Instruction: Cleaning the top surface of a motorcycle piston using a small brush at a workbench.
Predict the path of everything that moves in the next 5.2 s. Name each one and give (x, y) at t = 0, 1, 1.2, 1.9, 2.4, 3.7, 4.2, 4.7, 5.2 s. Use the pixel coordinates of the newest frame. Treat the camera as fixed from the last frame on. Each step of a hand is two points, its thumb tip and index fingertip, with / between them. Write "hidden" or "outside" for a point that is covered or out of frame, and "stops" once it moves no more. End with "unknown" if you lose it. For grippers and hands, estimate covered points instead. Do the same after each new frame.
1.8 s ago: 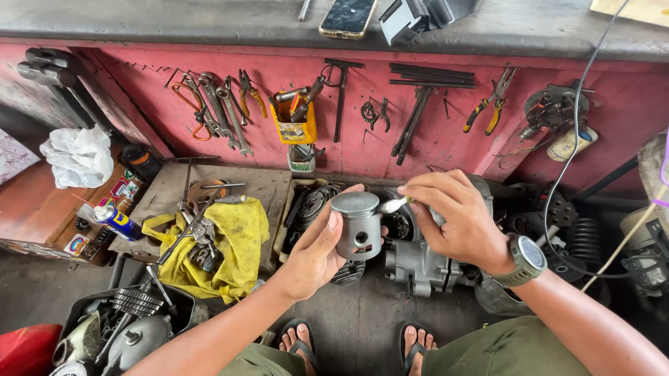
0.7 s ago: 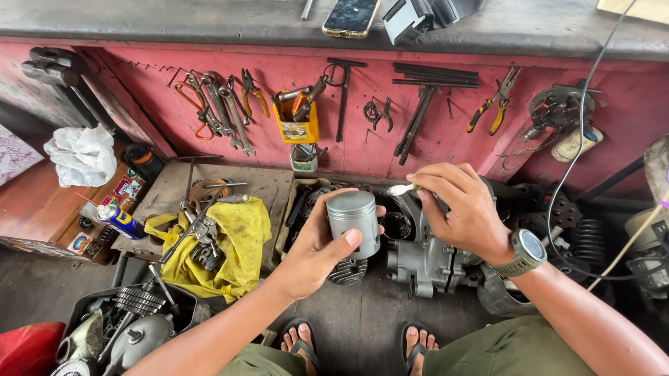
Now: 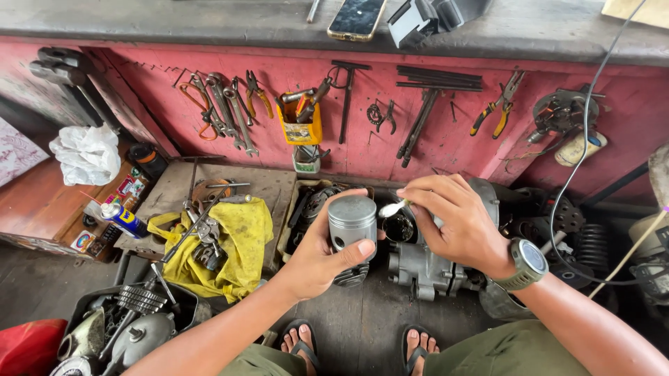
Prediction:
silver metal piston: (353, 227) (363, 226) (363, 228) (361, 227) (363, 228) (367, 233) stops

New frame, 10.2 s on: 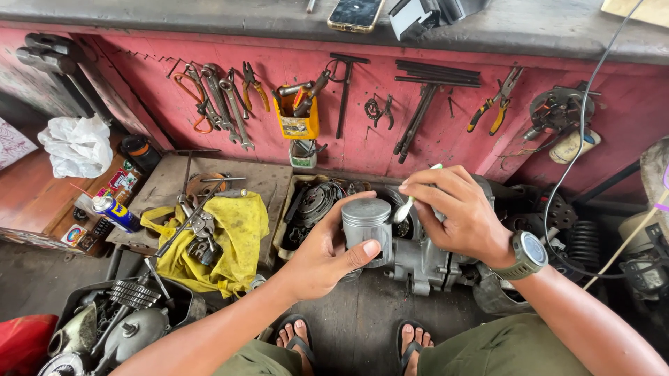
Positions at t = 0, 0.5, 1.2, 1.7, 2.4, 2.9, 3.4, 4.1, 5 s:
silver metal piston: (367, 230) (367, 229) (369, 230) (382, 220) (382, 209) (384, 214) (388, 221) (360, 219) (361, 218)
white and green toothbrush: (414, 195) (418, 193) (420, 194) (426, 189) (430, 173) (432, 184) (436, 184) (401, 190) (421, 186)
left hand: (377, 248)/(374, 194) (375, 246)/(373, 194) (376, 242)/(378, 195) (387, 229)/(388, 186) (399, 227)/(389, 172) (404, 235)/(389, 179) (409, 236)/(390, 194) (375, 231)/(365, 196) (375, 230)/(368, 191)
right hand: (413, 197)/(404, 193) (416, 197)/(406, 193) (425, 198)/(408, 190) (431, 193)/(414, 184) (432, 181)/(416, 169) (434, 191)/(419, 173) (439, 193)/(423, 172) (407, 191)/(385, 179) (423, 191)/(404, 174)

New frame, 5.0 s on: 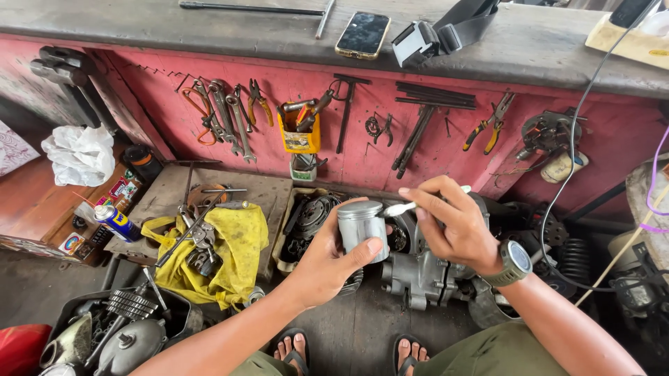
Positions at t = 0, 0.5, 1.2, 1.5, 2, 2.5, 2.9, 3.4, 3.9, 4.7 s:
white and green toothbrush: (420, 203) (419, 212) (419, 205) (415, 204) (411, 219) (417, 210) (413, 219) (416, 213) (412, 221) (420, 209)
left hand: (377, 244)/(370, 206) (376, 247)/(370, 207) (378, 242)/(369, 206) (376, 242)/(368, 208) (376, 243)/(367, 208) (378, 248)/(367, 208) (376, 251)/(368, 209) (377, 255)/(371, 211) (376, 262)/(371, 210) (380, 271)/(366, 204)
right hand: (422, 207)/(404, 191) (419, 215)/(401, 203) (420, 209)/(404, 197) (414, 210)/(398, 196) (413, 221)/(393, 210) (417, 213)/(400, 201) (416, 222)/(394, 211) (417, 215)/(399, 204) (413, 224)/(394, 214) (421, 214)/(401, 202)

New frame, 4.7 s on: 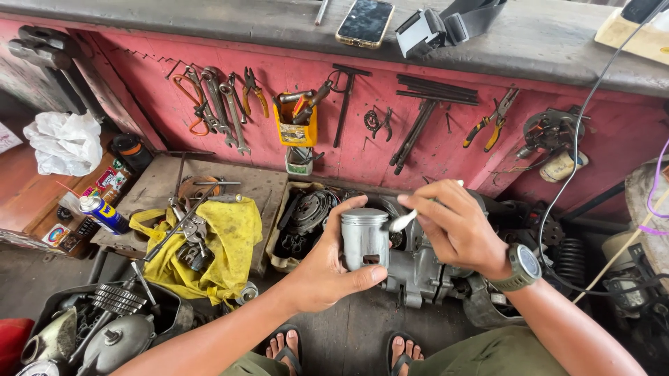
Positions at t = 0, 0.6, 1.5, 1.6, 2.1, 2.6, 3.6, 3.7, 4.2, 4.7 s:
white and green toothbrush: (422, 208) (423, 207) (419, 210) (423, 208) (415, 219) (423, 208) (423, 208) (416, 218) (423, 207) (415, 221)
right hand: (422, 214)/(403, 200) (423, 210)/(404, 196) (419, 218)/(398, 203) (423, 211)/(404, 198) (415, 222)/(394, 211) (423, 212)/(403, 197) (422, 213)/(404, 198) (417, 221)/(396, 209) (425, 211)/(405, 196) (414, 224)/(394, 214)

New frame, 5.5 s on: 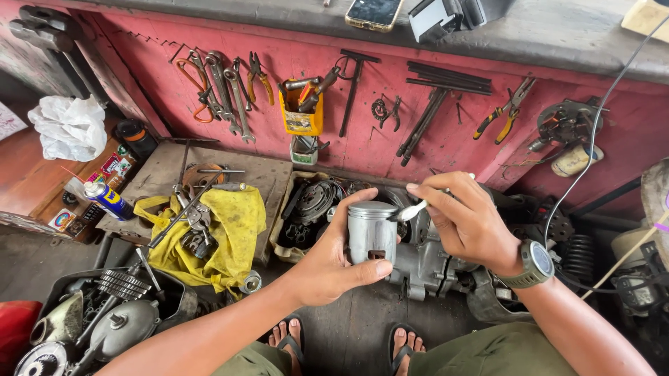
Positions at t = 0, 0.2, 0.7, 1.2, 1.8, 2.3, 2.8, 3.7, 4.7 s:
white and green toothbrush: (432, 201) (425, 212) (431, 201) (429, 204) (430, 209) (432, 207) (434, 199) stops
left hand: (384, 267)/(376, 195) (385, 263)/(376, 192) (383, 267)/(374, 193) (386, 271)/(377, 195) (380, 252)/(376, 192) stops
right hand: (431, 205)/(414, 189) (425, 216)/(404, 202) (431, 207)/(412, 189) (425, 210)/(408, 197) (431, 211)/(409, 194) (431, 212)/(423, 200) stops

